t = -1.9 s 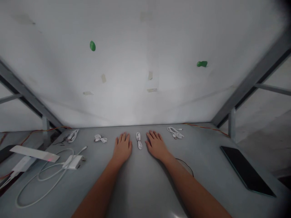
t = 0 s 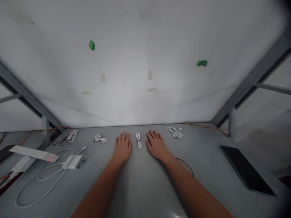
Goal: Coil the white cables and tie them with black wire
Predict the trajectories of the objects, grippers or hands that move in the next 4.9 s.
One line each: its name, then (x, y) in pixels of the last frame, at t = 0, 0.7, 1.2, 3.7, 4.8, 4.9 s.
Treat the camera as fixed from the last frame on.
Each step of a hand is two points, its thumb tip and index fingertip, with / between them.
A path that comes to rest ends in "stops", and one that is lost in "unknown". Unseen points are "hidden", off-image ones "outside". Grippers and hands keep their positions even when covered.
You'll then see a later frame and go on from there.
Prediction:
white cable: (176, 133) (176, 133) (173, 129) (145, 143) (140, 139) (140, 139)
white cable: (139, 140) (139, 140) (138, 138) hidden (97, 140) (97, 140)
left hand: (130, 141)/(129, 134) (130, 141)/(129, 134) (146, 153)/(151, 146) (101, 128)/(104, 128) (139, 141)/(142, 139) (140, 141)/(142, 139)
right hand: (147, 141)/(147, 133) (147, 141)/(147, 133) (167, 137)/(173, 131) (194, 122)/(193, 123) (146, 143)/(146, 141) (146, 142)/(146, 141)

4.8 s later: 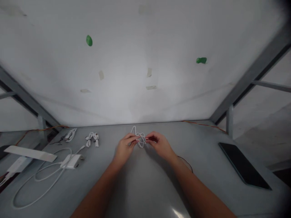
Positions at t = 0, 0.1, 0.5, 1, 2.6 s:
white cable: (140, 137) (140, 137) (143, 141) (145, 151) (142, 143)
left hand: (139, 139)/(142, 137) (139, 139)/(142, 137) (118, 129)/(120, 131) (142, 145)/(144, 148) (136, 134)/(137, 133)
right hand: (146, 141)/(145, 139) (146, 140)/(146, 139) (167, 126)/(169, 128) (147, 151)/(149, 145) (146, 134)/(144, 140)

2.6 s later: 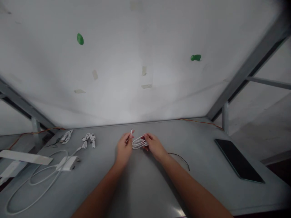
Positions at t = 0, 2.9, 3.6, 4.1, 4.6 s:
white cable: (139, 142) (136, 140) (142, 143) (139, 147) (143, 136)
black wire tie: (180, 156) hidden (141, 143) (139, 145) (141, 141)
right hand: (142, 133)/(141, 139) (141, 145)/(133, 145) (141, 139)/(143, 141) (142, 144)/(138, 145) (142, 138)/(142, 141)

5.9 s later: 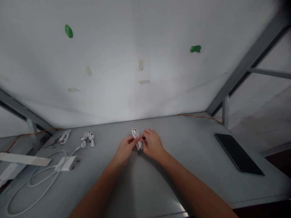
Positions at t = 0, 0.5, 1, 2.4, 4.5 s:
white cable: (137, 138) (136, 135) (93, 130) stops
black wire tie: (140, 138) (140, 136) (93, 127) stops
left hand: (140, 137)/(141, 141) (138, 136)/(139, 139) (126, 136)/(126, 131) (126, 136)/(125, 130) (98, 139)/(95, 134)
right hand: (142, 139)/(140, 141) (143, 134)/(142, 137) (146, 134)/(145, 127) (146, 134)/(145, 127) (149, 135)/(146, 132)

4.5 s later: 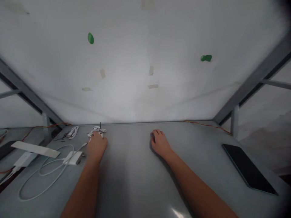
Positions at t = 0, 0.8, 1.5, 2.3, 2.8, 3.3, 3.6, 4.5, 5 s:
white cable: (100, 134) (139, 137) (139, 140) (142, 142) (143, 142) (140, 145) (133, 142) (135, 143) (142, 145)
black wire tie: hidden (139, 136) (140, 139) (143, 140) (145, 139) (143, 142) (147, 136) (179, 155) (185, 162)
right hand: (153, 138)/(151, 135) (143, 139)/(144, 136) (142, 140)/(142, 141) (145, 140)/(143, 141) (147, 140)/(145, 142) (146, 141)/(143, 144) (154, 138)/(151, 140) (185, 148)/(184, 150) (142, 138)/(139, 143)

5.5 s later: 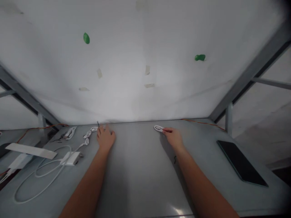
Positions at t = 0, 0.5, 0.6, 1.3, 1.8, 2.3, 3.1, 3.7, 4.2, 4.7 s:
white cable: (98, 128) (116, 127) (122, 128) (141, 139) (141, 139) (143, 141) (145, 142) (140, 138) (120, 137) (140, 136)
white cable: (160, 129) (174, 127) (173, 126) (177, 128) stops
black wire tie: (99, 125) (116, 127) (122, 128) (144, 137) (143, 138) (145, 138) (147, 134) (143, 140) (162, 136) (177, 157)
left hand: (112, 131)/(108, 124) (115, 132)/(115, 130) (121, 132)/(119, 131) (139, 140)/(137, 139) (141, 136)/(137, 137) (137, 140)/(145, 134) (148, 149)/(147, 134) (142, 135)/(142, 140) (125, 134)/(121, 136) (142, 141)/(141, 142)
right hand: (163, 130)/(162, 130) (174, 129)/(173, 128) (170, 129)/(168, 127) (146, 136)/(147, 137) (146, 139)/(143, 142) (143, 139)/(145, 141) (145, 137)/(146, 139) (148, 140)/(147, 142) (168, 136)/(167, 137) (156, 135)/(155, 128)

